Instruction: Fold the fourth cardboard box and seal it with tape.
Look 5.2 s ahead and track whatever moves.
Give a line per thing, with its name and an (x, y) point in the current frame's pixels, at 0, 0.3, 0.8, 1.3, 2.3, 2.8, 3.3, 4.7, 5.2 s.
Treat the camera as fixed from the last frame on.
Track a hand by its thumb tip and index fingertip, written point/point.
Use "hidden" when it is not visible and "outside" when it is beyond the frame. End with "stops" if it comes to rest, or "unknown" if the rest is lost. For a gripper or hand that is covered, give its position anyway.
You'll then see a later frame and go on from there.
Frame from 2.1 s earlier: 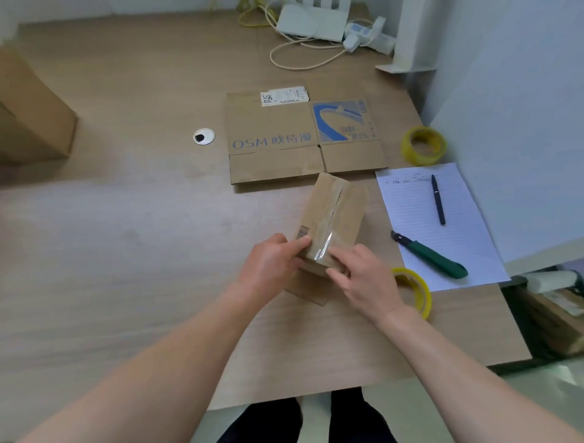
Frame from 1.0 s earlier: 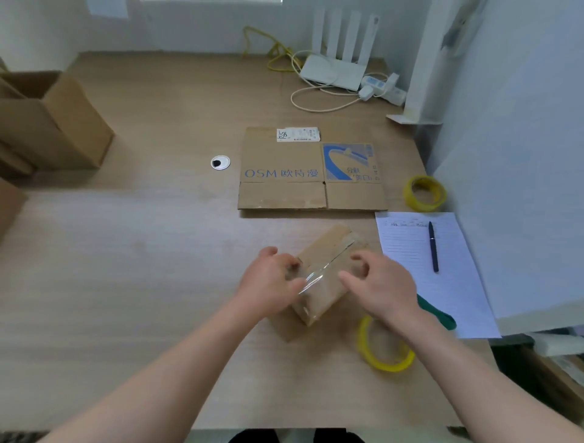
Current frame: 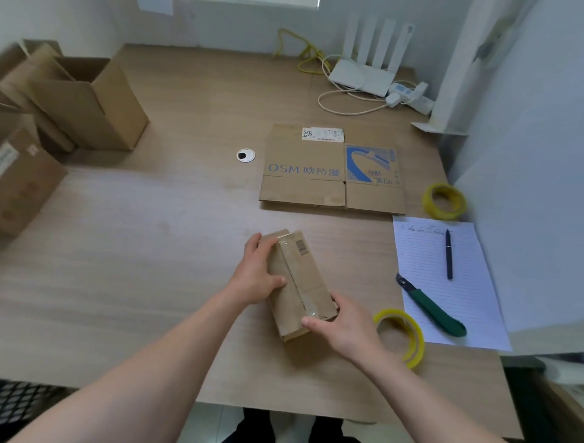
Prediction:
small brown cardboard box: (297, 286) (308, 276) (310, 273) (308, 268) (308, 268) (308, 268) (308, 268) (312, 267) (336, 272)
yellow tape roll: (396, 338) (396, 338) (390, 334) (349, 316) (374, 330) (371, 330) (357, 316) (354, 297) (342, 342)
left hand: (284, 278)/(279, 238) (298, 267)/(291, 245) (287, 308)/(311, 300) (320, 296)/(325, 274) (309, 314)/(311, 326) (275, 312)/(278, 320) (275, 300)/(279, 299) (293, 295)/(293, 290) (311, 317)/(300, 304)
right hand: (302, 318)/(316, 301) (319, 314)/(331, 303) (395, 383)/(391, 365) (353, 337)/(349, 334) (348, 343)/(356, 309) (349, 324)/(349, 309) (342, 312)/(342, 301) (334, 304)/(329, 280) (328, 318)/(327, 294)

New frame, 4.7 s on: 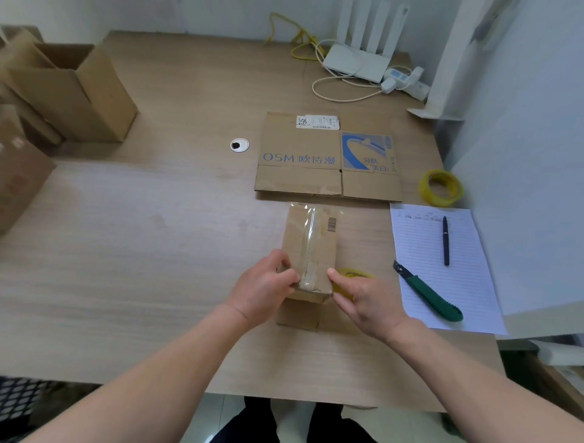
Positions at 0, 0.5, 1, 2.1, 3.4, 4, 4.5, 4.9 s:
small brown cardboard box: (309, 256) (333, 260) (327, 263) (318, 257) (318, 257) (318, 257) (315, 252) (317, 246)
yellow tape roll: (351, 284) (342, 329) (351, 346) (348, 335) (349, 344) (339, 337) (333, 325) (331, 323)
green utility knife: (428, 292) (428, 292) (428, 292) (385, 301) (419, 298) stops
left hand: (291, 285)/(290, 279) (309, 306)/(297, 293) (333, 313)/(335, 301) (330, 308)/(334, 306) (335, 313)/(336, 312) (320, 317)/(332, 299) (281, 298)/(288, 260) (286, 295)/(309, 259)
right hand: (331, 292)/(326, 268) (326, 306)/(325, 282) (341, 304)/(323, 282) (394, 309)/(376, 290) (341, 309)/(340, 294) (317, 309)/(317, 303) (316, 304)/(322, 305) (316, 296)/(322, 301)

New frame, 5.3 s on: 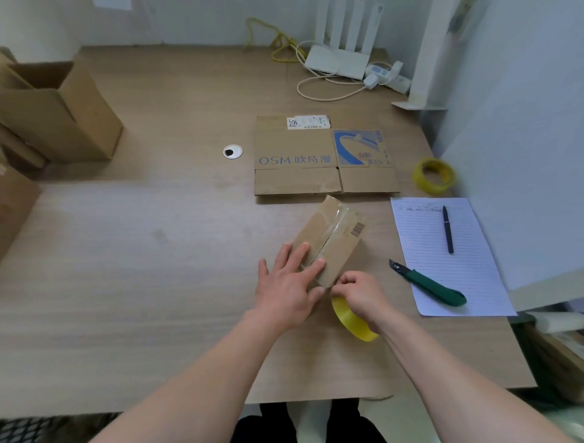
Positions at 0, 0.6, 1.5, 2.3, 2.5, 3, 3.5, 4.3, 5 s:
small brown cardboard box: (326, 243) (325, 244) (324, 251) (331, 257) (338, 240) (325, 289) (309, 284) (89, 216) (33, 206)
yellow tape roll: (354, 316) (394, 306) (408, 325) stops
left hand: (322, 287)/(321, 258) (325, 291)/(316, 266) (319, 289)/(319, 269) (309, 239)/(316, 252) (273, 203)/(298, 232) (337, 292)/(303, 257) (312, 312)/(301, 275) outside/(6, 195) (21, 194)/(29, 186)
right hand: (331, 295)/(338, 295) (389, 311)/(400, 313) (328, 298)/(328, 288) (362, 240)/(335, 249) (411, 229)/(375, 249) (335, 271)/(345, 260) (313, 284)/(333, 258) (73, 201)/(70, 216) (74, 204)/(74, 213)

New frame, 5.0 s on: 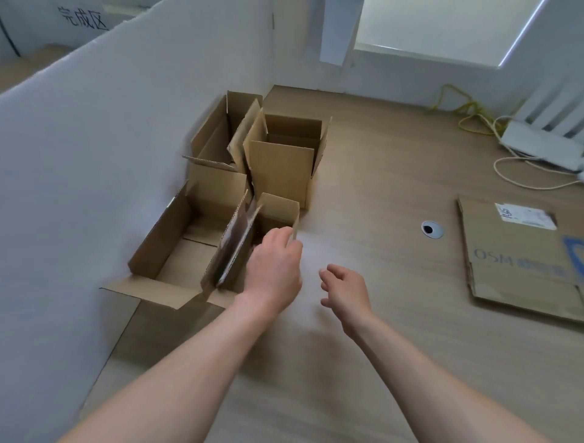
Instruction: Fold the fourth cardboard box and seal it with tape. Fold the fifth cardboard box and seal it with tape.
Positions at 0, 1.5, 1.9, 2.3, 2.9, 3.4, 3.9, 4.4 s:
cardboard box with blue OSM print: (527, 258) (535, 260) (547, 265) (569, 298) (573, 415) outside (568, 426) (514, 392)
left hand: (289, 260)/(293, 251) (505, 292)/(491, 263) (511, 275)/(488, 248) (502, 262)/(490, 202) outside outside outside/(553, 353) (523, 368)/(509, 300)
right hand: (322, 275)/(320, 284) outside outside outside outside outside outside outside

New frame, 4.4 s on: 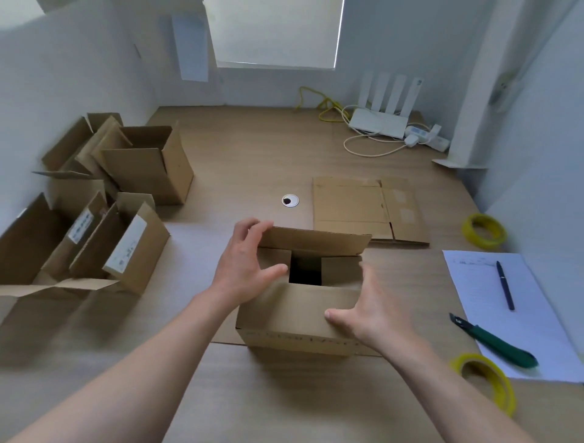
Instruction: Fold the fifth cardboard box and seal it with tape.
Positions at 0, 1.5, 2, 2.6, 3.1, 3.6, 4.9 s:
cardboard box with blue OSM print: (303, 292) (330, 308) (328, 310) (331, 317) stops
yellow tape roll: (483, 385) (483, 385) (469, 378) (376, 291) (364, 293) (356, 294) (341, 289)
left hand: (285, 266)/(271, 222) (346, 307)/(330, 275) (344, 309)/(328, 278) (342, 309)/(333, 287) (331, 301)/(322, 275) (324, 268)/(337, 248) (322, 265)/(321, 275)
right hand: (325, 309)/(362, 258) (427, 330)/(434, 317) (499, 411)/(486, 404) (402, 311)/(391, 306) (380, 308)/(368, 301) (351, 304)/(362, 312) (339, 299)/(353, 301)

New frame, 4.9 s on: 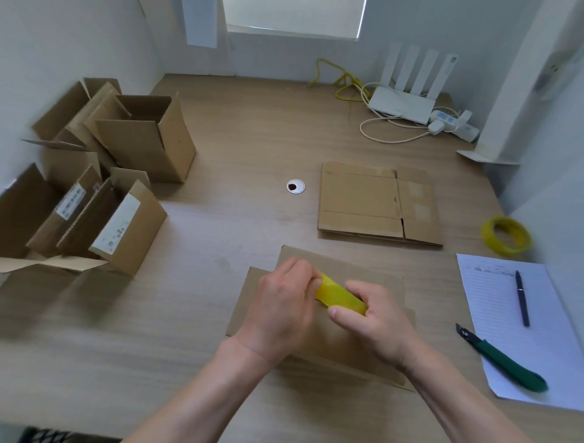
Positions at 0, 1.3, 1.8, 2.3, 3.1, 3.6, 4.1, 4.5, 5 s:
cardboard box with blue OSM print: (333, 320) (333, 320) (327, 310) (339, 317) (342, 314) (361, 304) (362, 301) (357, 300) (359, 305)
yellow tape roll: (338, 295) (320, 286) (320, 284) (432, 320) (445, 348) (431, 414) (404, 414) (396, 413) (393, 425)
left hand: (315, 273)/(314, 282) (257, 278)/(263, 284) (270, 280)/(266, 254) (321, 327)/(276, 261) (322, 322)/(281, 265) (381, 291)/(364, 239) (382, 281)/(354, 235) (374, 305)/(352, 252) (374, 313)/(356, 257)
right hand: (332, 312)/(348, 314) (333, 294)/(344, 282) (331, 289)/(342, 283) (410, 329)/(403, 285) (414, 339)/(401, 325) (399, 385)/(394, 358) (386, 375)/(385, 356) (378, 368)/(383, 354) (375, 372)/(381, 355)

